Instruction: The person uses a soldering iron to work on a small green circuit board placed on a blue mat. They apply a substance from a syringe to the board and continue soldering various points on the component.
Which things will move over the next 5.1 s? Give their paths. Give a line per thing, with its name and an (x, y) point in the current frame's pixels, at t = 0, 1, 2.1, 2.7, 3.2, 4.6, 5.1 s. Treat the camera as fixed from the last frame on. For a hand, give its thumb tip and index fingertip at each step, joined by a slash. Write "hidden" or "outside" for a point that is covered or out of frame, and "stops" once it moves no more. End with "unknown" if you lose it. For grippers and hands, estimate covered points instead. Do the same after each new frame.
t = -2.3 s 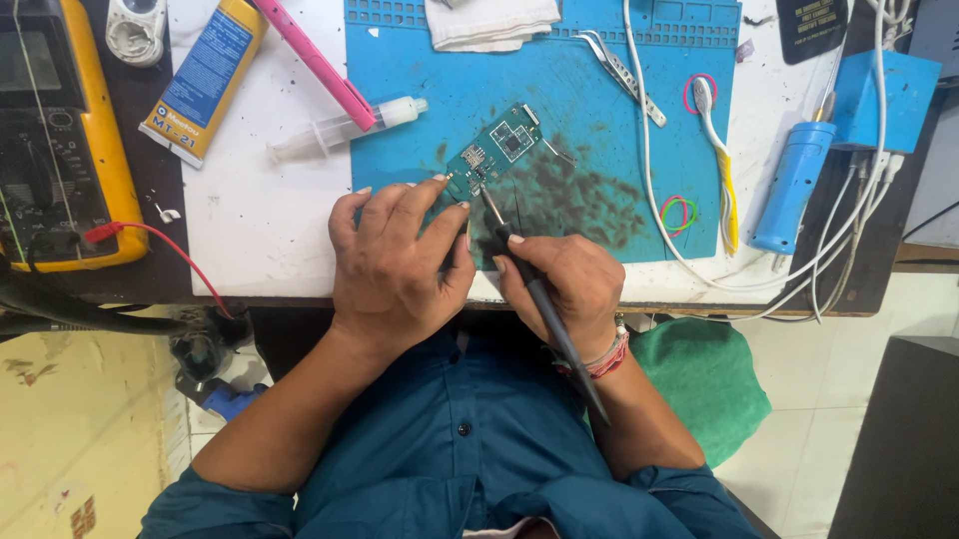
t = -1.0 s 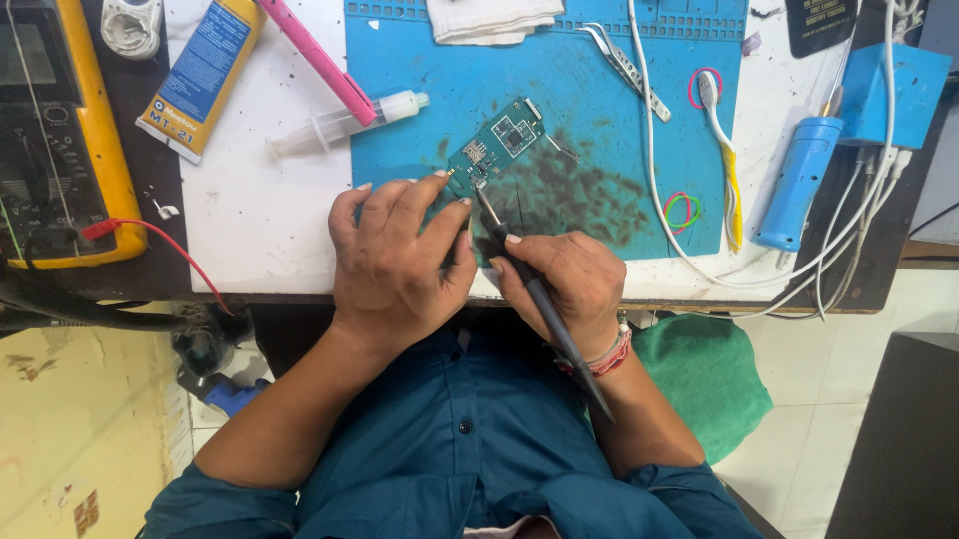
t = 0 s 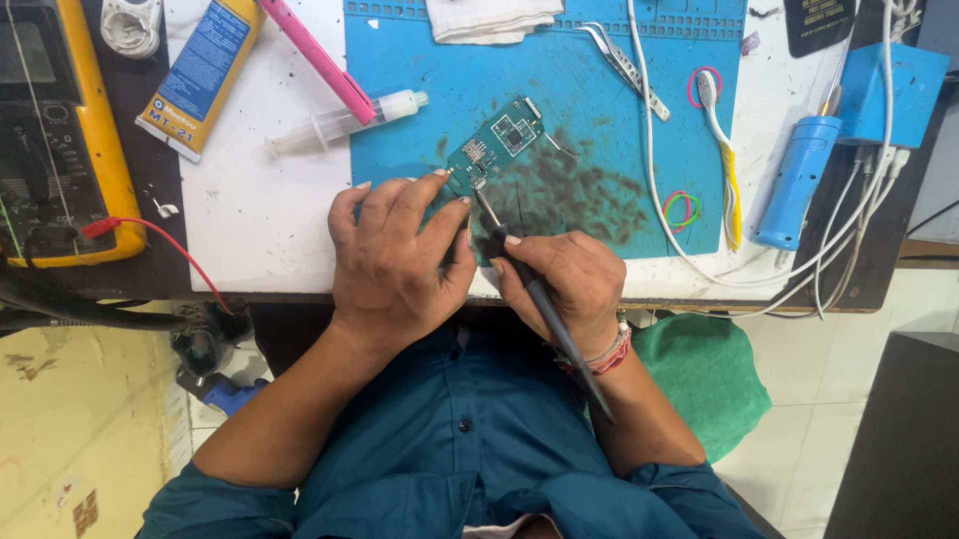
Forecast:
green circuit board: (493, 145) (482, 152) (459, 151) stops
black soldering iron: (544, 302) (525, 278) (563, 302) stops
left hand: (465, 234)/(460, 202) (469, 243)/(471, 215) (495, 260)/(482, 207) stops
right hand: (500, 260)/(514, 240) (483, 239)/(503, 189) (524, 252)/(541, 238) (517, 256)/(534, 240) stops

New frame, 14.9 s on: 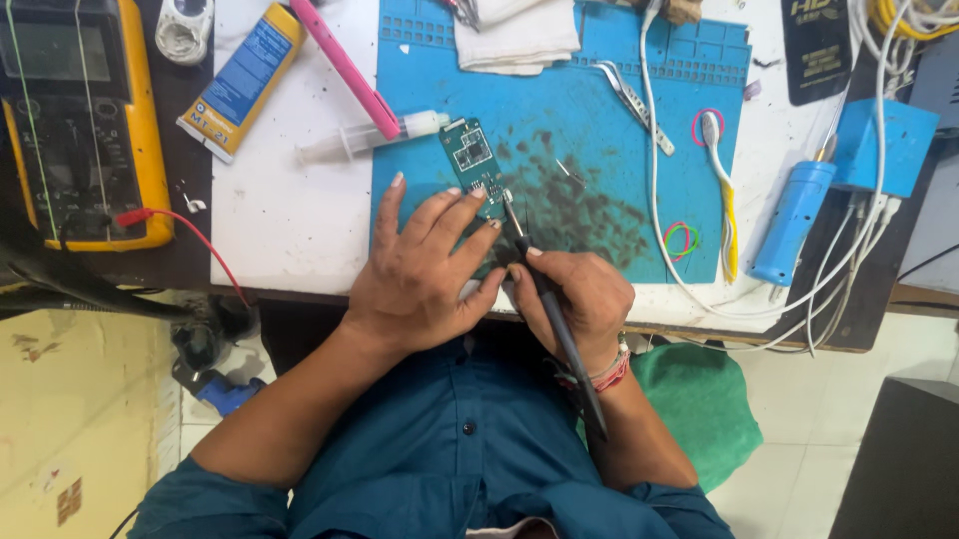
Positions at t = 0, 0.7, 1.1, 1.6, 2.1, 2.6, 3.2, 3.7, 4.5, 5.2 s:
green circuit board: (474, 171) (473, 170) (473, 172) (474, 171) (474, 175) (469, 185) (480, 206) stops
left hand: (499, 276)/(493, 226) (501, 276)/(494, 225) (501, 275)/(493, 226) (501, 277)/(494, 227) (492, 258)/(469, 210) (461, 248)/(464, 182) (469, 245)/(467, 193) (470, 244)/(471, 193) stops
right hand: (517, 268)/(535, 253) (516, 269)/(536, 253) (517, 268)/(535, 253) (518, 268)/(534, 255) (532, 264)/(552, 253) (533, 265)/(553, 255) (528, 276)/(541, 266) (529, 276)/(542, 268) (530, 275)/(543, 267) (540, 262)/(555, 251)

